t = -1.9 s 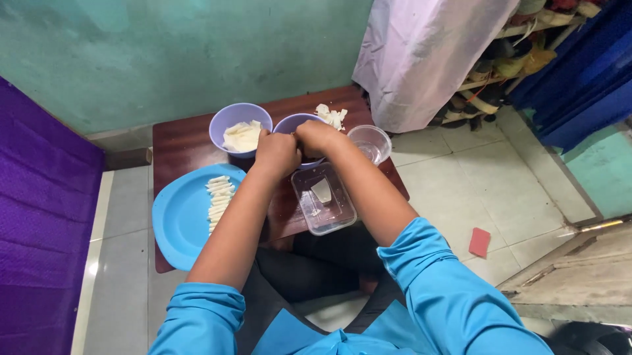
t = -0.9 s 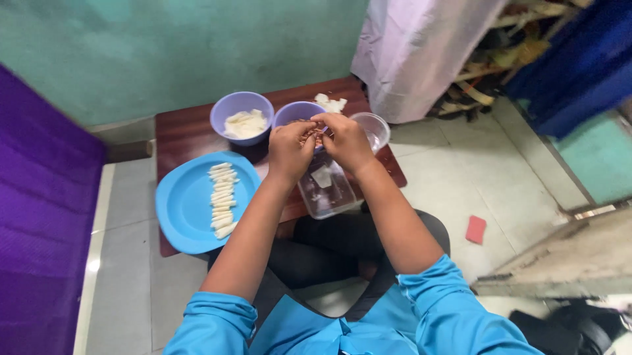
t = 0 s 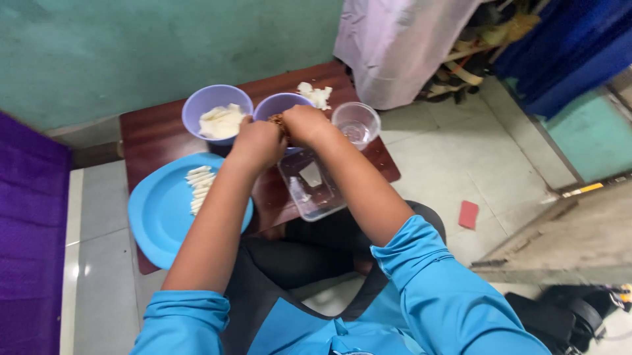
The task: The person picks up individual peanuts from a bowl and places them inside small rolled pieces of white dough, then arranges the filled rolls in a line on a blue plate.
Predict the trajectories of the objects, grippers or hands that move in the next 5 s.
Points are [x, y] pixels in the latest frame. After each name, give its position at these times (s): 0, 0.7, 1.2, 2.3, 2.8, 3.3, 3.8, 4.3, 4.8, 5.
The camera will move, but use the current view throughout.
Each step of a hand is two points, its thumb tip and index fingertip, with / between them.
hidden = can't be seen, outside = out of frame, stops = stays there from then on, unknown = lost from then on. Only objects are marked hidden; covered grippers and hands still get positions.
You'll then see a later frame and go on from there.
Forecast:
single reddish-brown peanut: hidden hidden [407, 175] [484, 211] [479, 211] [441, 204] [390, 189] [330, 179] stops
left hand: [284, 139]/[274, 146] [291, 130]/[290, 125] [404, 182]/[402, 169] [481, 216]/[476, 205] [477, 215]/[473, 210] [439, 209]/[434, 204] [387, 192]/[386, 189] [328, 183]/[327, 179] stops
right hand: [294, 135]/[292, 131] [302, 124]/[297, 124] [411, 182]/[408, 176] [490, 215]/[494, 215] [486, 215]/[488, 216] [449, 205]/[450, 206] [393, 189]/[394, 191] [333, 174]/[336, 179] [334, 170]/[334, 173] [333, 171]/[331, 173]

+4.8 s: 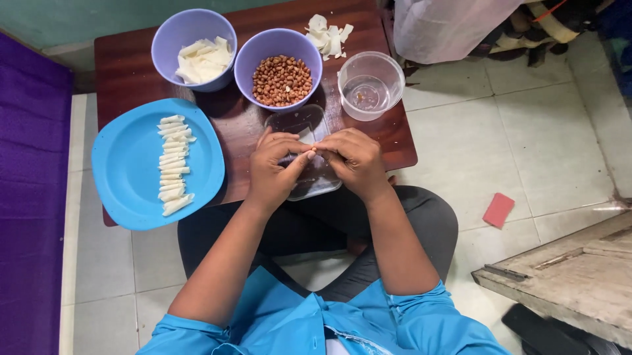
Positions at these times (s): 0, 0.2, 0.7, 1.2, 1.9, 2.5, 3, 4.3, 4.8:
right hand: [317, 144]/[317, 147] [315, 146]/[312, 147] [313, 145]/[309, 149] [310, 148]/[311, 150] [312, 147]/[312, 150] [311, 147]/[311, 149] [311, 149]/[313, 150] [315, 151]/[316, 154] [321, 151]/[326, 128]

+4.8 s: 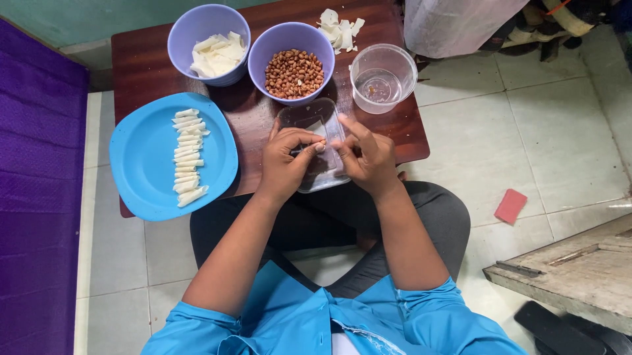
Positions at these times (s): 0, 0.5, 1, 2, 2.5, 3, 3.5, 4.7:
right hand: [333, 139]/[339, 115] [327, 145]/[347, 161] [329, 147]/[344, 157] [327, 149]/[338, 155] [330, 145]/[335, 132] [321, 152]/[341, 161] [323, 148]/[326, 148] [318, 156]/[332, 139]

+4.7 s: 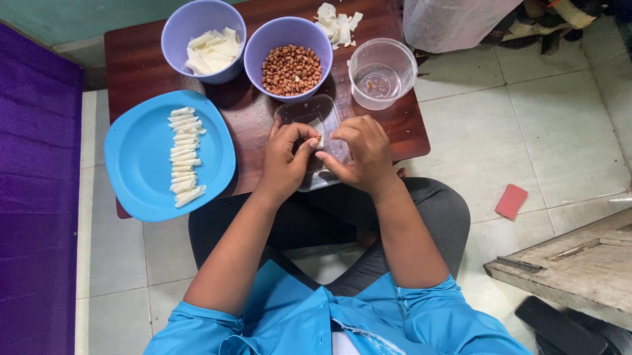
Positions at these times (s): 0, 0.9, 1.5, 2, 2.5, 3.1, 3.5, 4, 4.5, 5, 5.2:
small white dough sheet: [316, 126] [316, 126] [316, 126] [315, 135] [319, 138] [321, 139] [322, 145] [320, 151] stops
left hand: [319, 139]/[319, 138] [320, 141]/[318, 138] [323, 141]/[320, 138] [314, 139]/[315, 120] [322, 143]/[315, 119] [322, 137]/[316, 124] [316, 141]/[319, 135] [319, 142]/[313, 128] [321, 144]/[311, 124] stops
right hand: [317, 151]/[330, 134] [320, 146]/[320, 138] [324, 136]/[324, 135] [327, 134]/[328, 130] [326, 137]/[328, 133] [330, 133]/[332, 130] [330, 132]/[330, 131] [325, 139]/[325, 137] stops

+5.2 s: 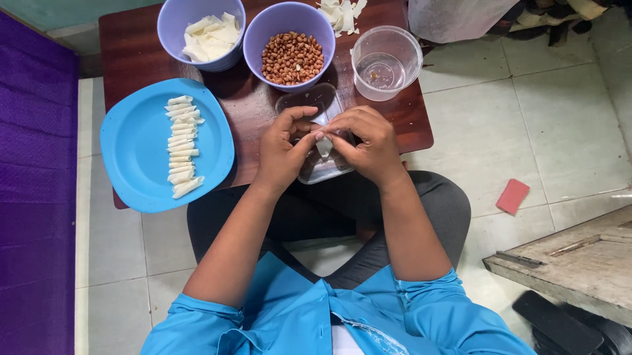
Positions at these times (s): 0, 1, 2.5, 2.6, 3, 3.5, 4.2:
left hand: [323, 135]/[314, 109] [324, 138]/[319, 110] [328, 136]/[327, 117] stops

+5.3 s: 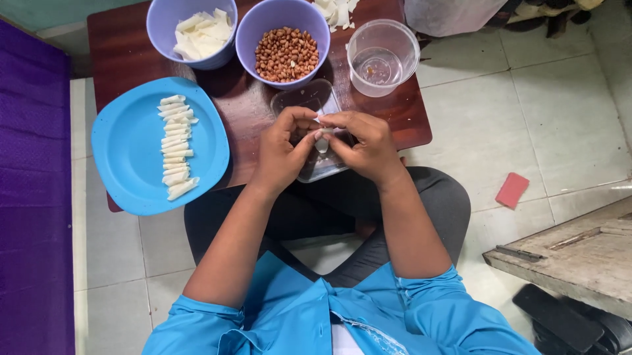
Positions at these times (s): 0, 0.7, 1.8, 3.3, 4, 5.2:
right hand: [324, 134]/[321, 122] [323, 134]/[321, 126] [325, 134]/[323, 129] [324, 135]/[320, 123] [321, 138]/[318, 109] [324, 136]/[321, 126]

